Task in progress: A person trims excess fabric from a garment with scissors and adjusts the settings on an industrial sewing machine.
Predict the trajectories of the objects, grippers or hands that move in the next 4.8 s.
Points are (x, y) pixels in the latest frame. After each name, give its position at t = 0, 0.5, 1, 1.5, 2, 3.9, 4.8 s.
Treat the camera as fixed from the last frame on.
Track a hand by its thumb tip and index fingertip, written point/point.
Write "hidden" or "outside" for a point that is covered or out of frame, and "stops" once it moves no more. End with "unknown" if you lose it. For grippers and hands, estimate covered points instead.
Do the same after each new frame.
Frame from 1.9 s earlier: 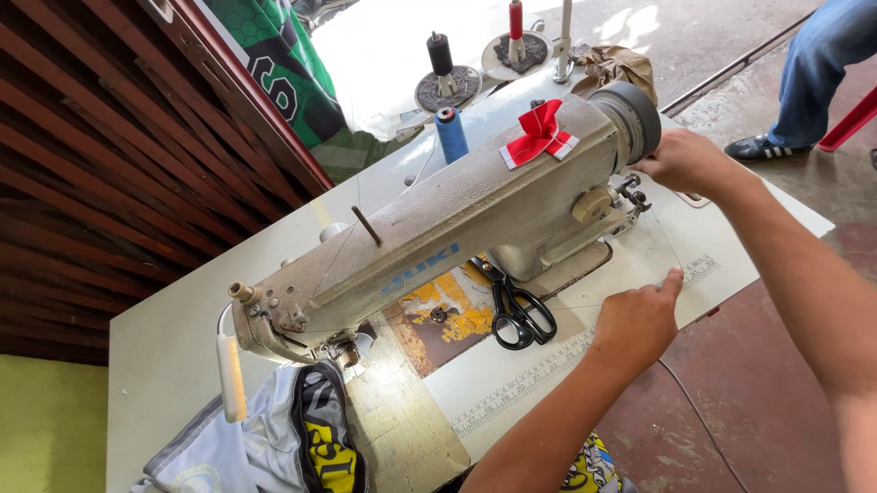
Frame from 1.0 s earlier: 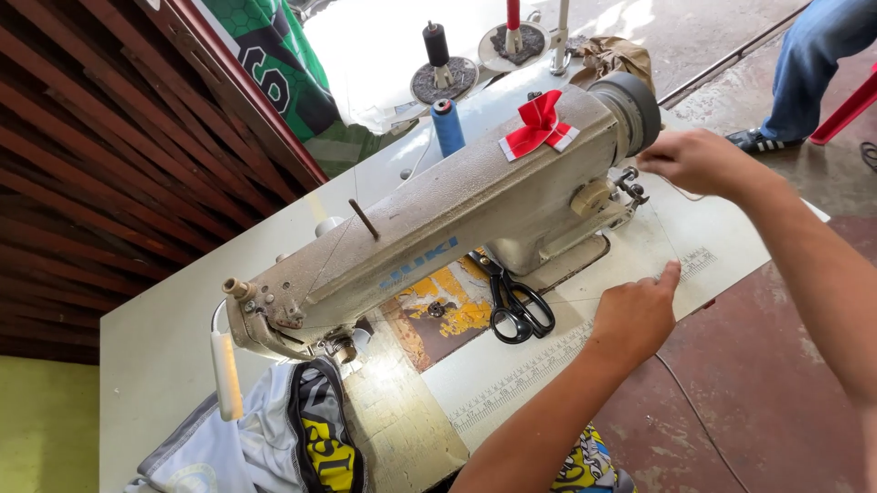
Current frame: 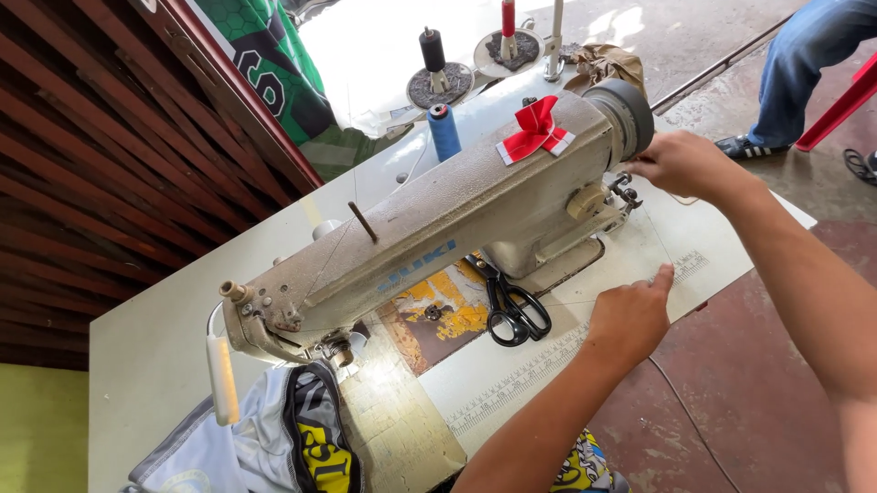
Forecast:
left hand: (642, 307)/(666, 266) (642, 307)/(666, 265) (647, 302)/(669, 264) (655, 305)/(686, 268) (579, 384)/(591, 361) (457, 451)/(451, 427) (443, 441)/(440, 421)
right hand: (625, 168)/(648, 183) (631, 169)/(631, 173) (639, 194)/(634, 200) (628, 195)/(638, 208) (667, 200)/(663, 206) unknown

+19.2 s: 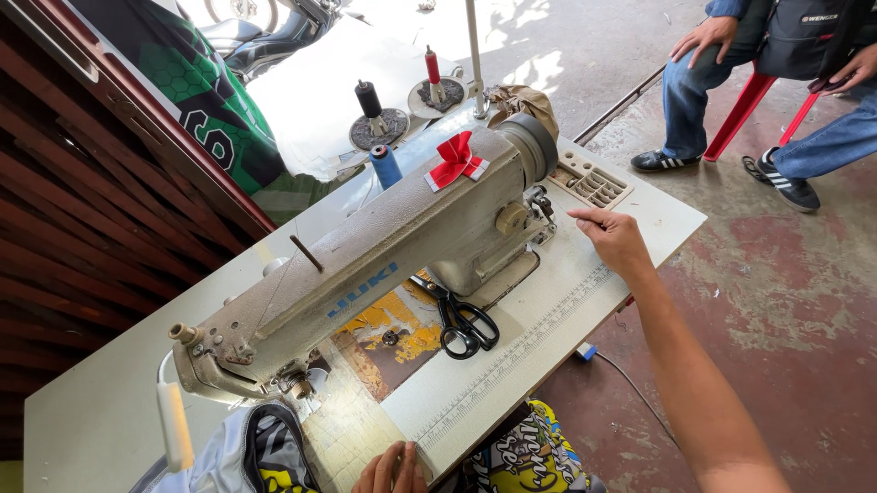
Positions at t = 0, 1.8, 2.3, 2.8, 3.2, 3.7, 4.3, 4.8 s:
thin dark thread: hidden hidden hidden hidden hidden (540, 326) (533, 318) (522, 353)
right hand: (579, 222)/(569, 213) (583, 223)/(569, 213) (587, 224)/(571, 214) (582, 222)/(570, 221) (565, 211)/(560, 219) (573, 236)/(571, 257) (569, 224)/(557, 227) (603, 224)/(593, 207)

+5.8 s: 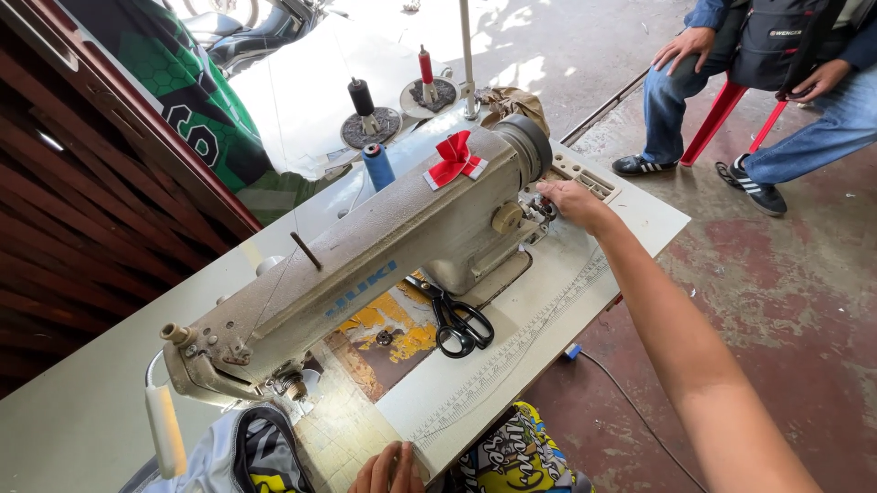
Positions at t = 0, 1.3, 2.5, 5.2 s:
metal bobbin case: (385, 337) hidden (357, 473) hidden
small metal bobbin: (540, 192) (505, 335) hidden hidden
left hand: (410, 462)/(409, 444) (397, 328)/(379, 324) (371, 475)/(359, 455) unknown
right hand: (536, 186)/(535, 198) (512, 338)/(503, 329) (393, 475)/(385, 452) (422, 403)/(429, 388)

